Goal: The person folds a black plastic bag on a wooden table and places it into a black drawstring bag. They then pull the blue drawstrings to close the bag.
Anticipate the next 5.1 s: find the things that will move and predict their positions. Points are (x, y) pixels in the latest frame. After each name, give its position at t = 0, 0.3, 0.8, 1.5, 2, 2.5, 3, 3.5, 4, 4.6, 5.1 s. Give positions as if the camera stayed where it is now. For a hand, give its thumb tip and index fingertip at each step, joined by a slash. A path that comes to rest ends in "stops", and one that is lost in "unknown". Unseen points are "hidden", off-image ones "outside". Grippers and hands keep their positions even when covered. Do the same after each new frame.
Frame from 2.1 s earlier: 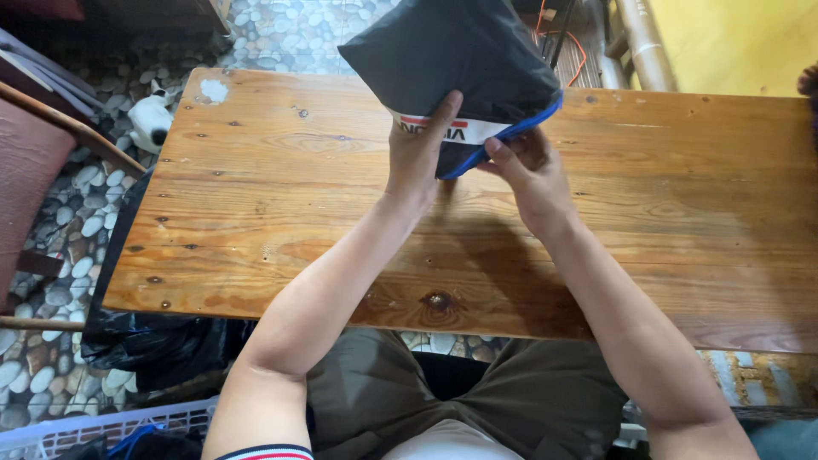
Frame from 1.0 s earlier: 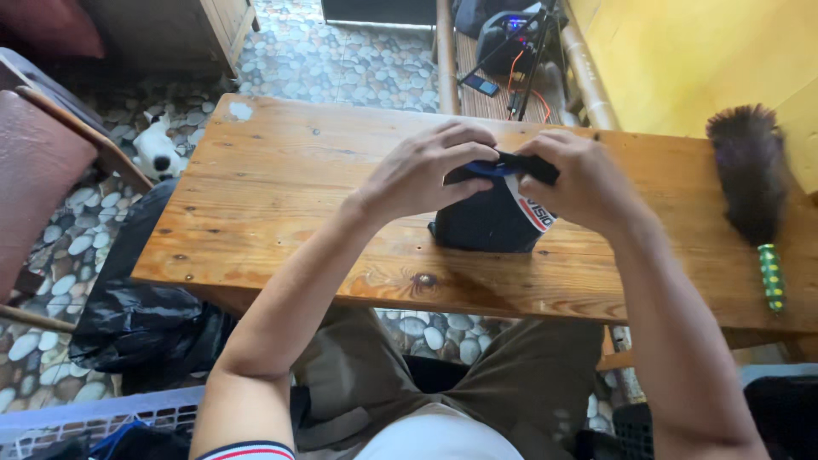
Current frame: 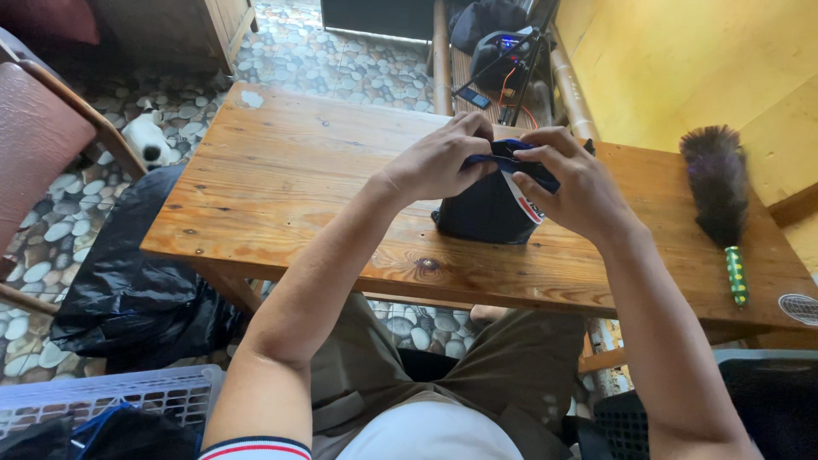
left hand: (491, 168)/(486, 166) (495, 162)/(482, 167) (494, 169)/(504, 155) (497, 170)/(488, 162) (495, 170)/(487, 162) (490, 168)/(490, 147) (492, 161)/(475, 157) (490, 158)/(476, 156) (478, 150)/(478, 141) (476, 152)/(468, 151) (476, 149)/(466, 150)
right hand: (515, 175)/(514, 154) (511, 167)/(516, 160) (515, 167)/(519, 161) (512, 167)/(513, 153) (502, 170)/(505, 155) (505, 170)/(504, 162) (501, 168)/(504, 163) (500, 165)/(500, 129) (497, 163)/(501, 155) (499, 166)/(499, 158) (491, 140)/(518, 149)

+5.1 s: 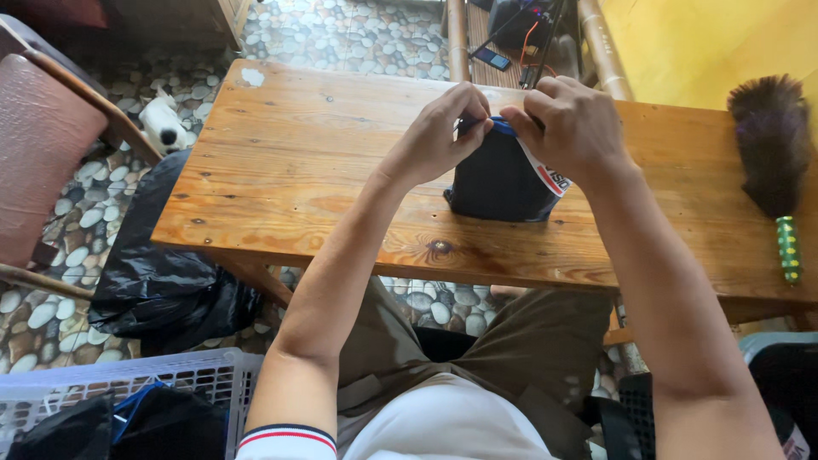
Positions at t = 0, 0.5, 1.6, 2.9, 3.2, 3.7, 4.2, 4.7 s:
left hand: (488, 121)/(476, 123) (489, 121)/(482, 95) (488, 131)/(489, 119) (491, 125)/(488, 126) (494, 130)/(493, 117) (495, 125)/(493, 109) (490, 127)/(489, 117) (481, 135)/(487, 117)
right hand: (505, 109)/(536, 118) (510, 105)/(540, 119) (510, 97)/(537, 120) (505, 133)/(516, 114) (510, 131)/(510, 119) (510, 131)/(508, 125) (483, 131)/(484, 97) (451, 139)/(461, 140)

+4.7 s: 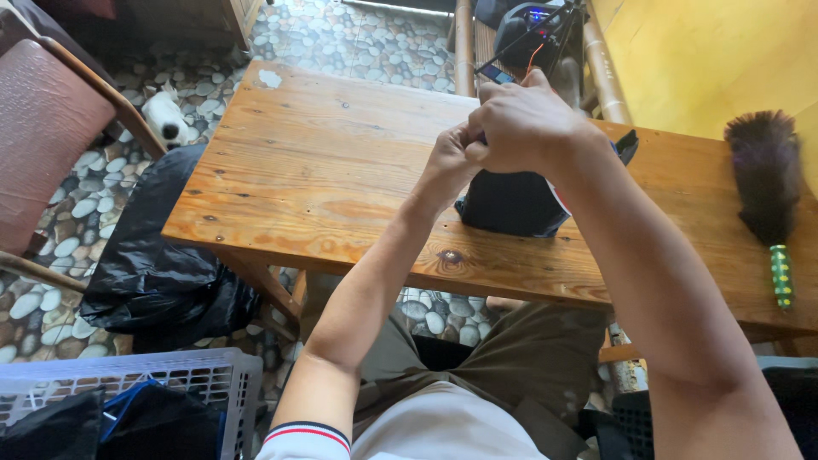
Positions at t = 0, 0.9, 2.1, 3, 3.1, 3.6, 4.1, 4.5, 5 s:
left hand: (500, 149)/(505, 132) (505, 150)/(499, 136) (499, 126)/(497, 121) (515, 165)/(524, 131) (515, 165)/(522, 136) (526, 153)/(523, 148) (524, 144)/(518, 150) (523, 146)/(519, 151) (522, 153)/(520, 138)
right hand: (471, 151)/(480, 152) (486, 132)/(496, 126) (525, 132)/(536, 136) (521, 164)/(527, 158) (524, 166)/(528, 158) (527, 164)/(529, 157) (541, 162)/(554, 124) (547, 158)/(554, 149) (543, 155)/(549, 150)

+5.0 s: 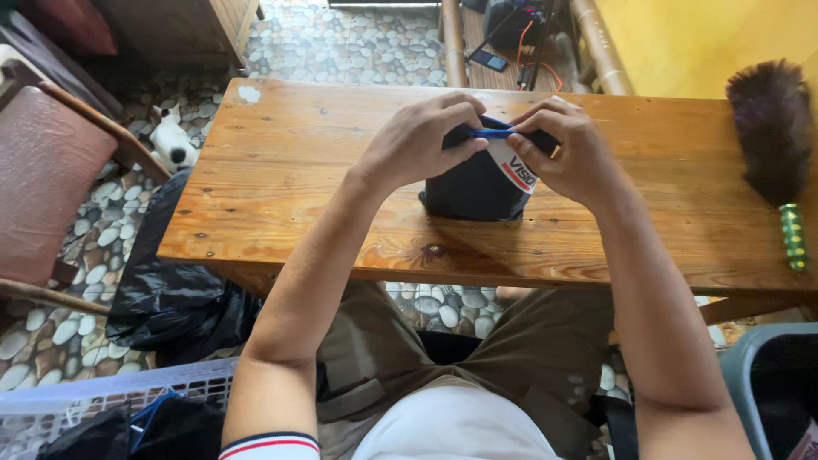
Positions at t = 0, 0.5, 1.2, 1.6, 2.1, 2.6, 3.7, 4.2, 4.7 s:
left hand: (483, 143)/(480, 128) (484, 135)/(468, 137) (477, 137)/(472, 94) (472, 132)/(469, 123) (472, 131)/(468, 124) (453, 113)/(451, 110) (460, 137)/(461, 126) (466, 141)/(461, 131) (460, 140)/(459, 125)
right hand: (508, 141)/(514, 136) (509, 133)/(512, 134) (493, 135)/(498, 126) (491, 136)/(497, 129) (477, 137)/(483, 126) (479, 135)/(485, 128) (479, 137)/(486, 130) (479, 140)/(480, 126) (471, 132)/(476, 127)

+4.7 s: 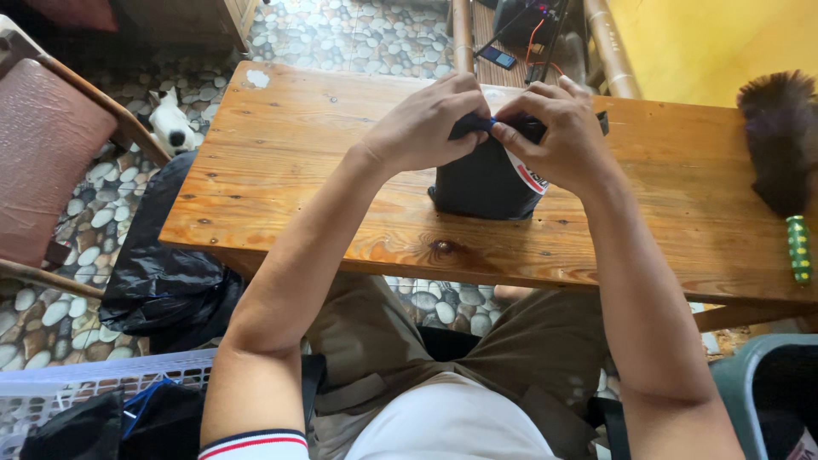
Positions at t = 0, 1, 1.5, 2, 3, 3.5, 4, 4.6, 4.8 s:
black pouch with blue zipper: (491, 167) (491, 164) (491, 164) (492, 164) (490, 165) (485, 165) (481, 165) (476, 165) (472, 165)
left hand: (481, 135)/(481, 119) (455, 111)/(464, 111) (437, 114)/(464, 107) (448, 114)/(465, 107) (470, 133)/(472, 109) (467, 128)/(462, 90) (461, 127)/(442, 72) (456, 122)/(449, 116) (459, 120)/(452, 112)
right hand: (493, 128)/(498, 123) (494, 125)/(502, 126) (494, 124)/(502, 126) (495, 125)/(502, 125) (493, 127)/(500, 124) (493, 129)/(501, 122) (453, 118)/(453, 104) (470, 104)/(486, 104) (484, 102)/(493, 107)

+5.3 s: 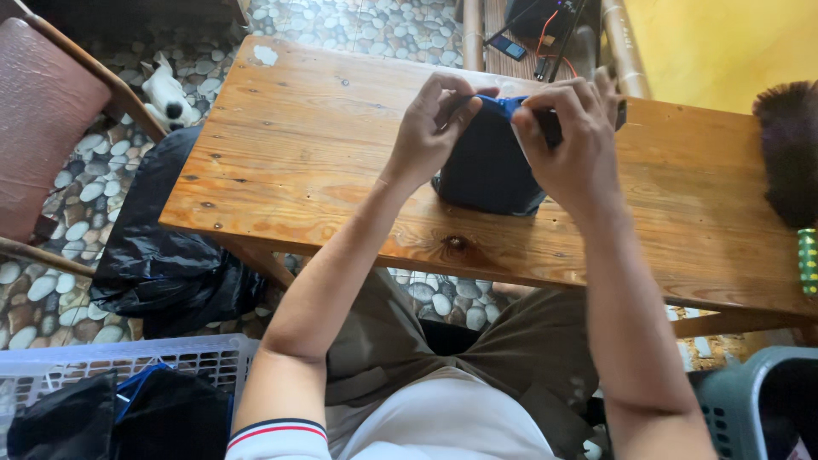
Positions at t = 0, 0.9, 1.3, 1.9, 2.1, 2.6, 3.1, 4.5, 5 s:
left hand: (479, 107)/(471, 97) (510, 144)/(522, 102) (510, 146)/(525, 104) (513, 140)/(506, 127) (513, 139)/(504, 130) (508, 140)/(517, 111) (517, 135)/(507, 124) (515, 133)/(508, 117) (514, 128)/(509, 116)
right hand: (516, 111)/(531, 109) (517, 154)/(510, 133) (517, 153)/(509, 140) (534, 143)/(537, 114) (538, 138)/(537, 124) (535, 132)/(531, 129) (534, 137)/(538, 102) (528, 123)/(532, 117) (528, 128)/(533, 120)

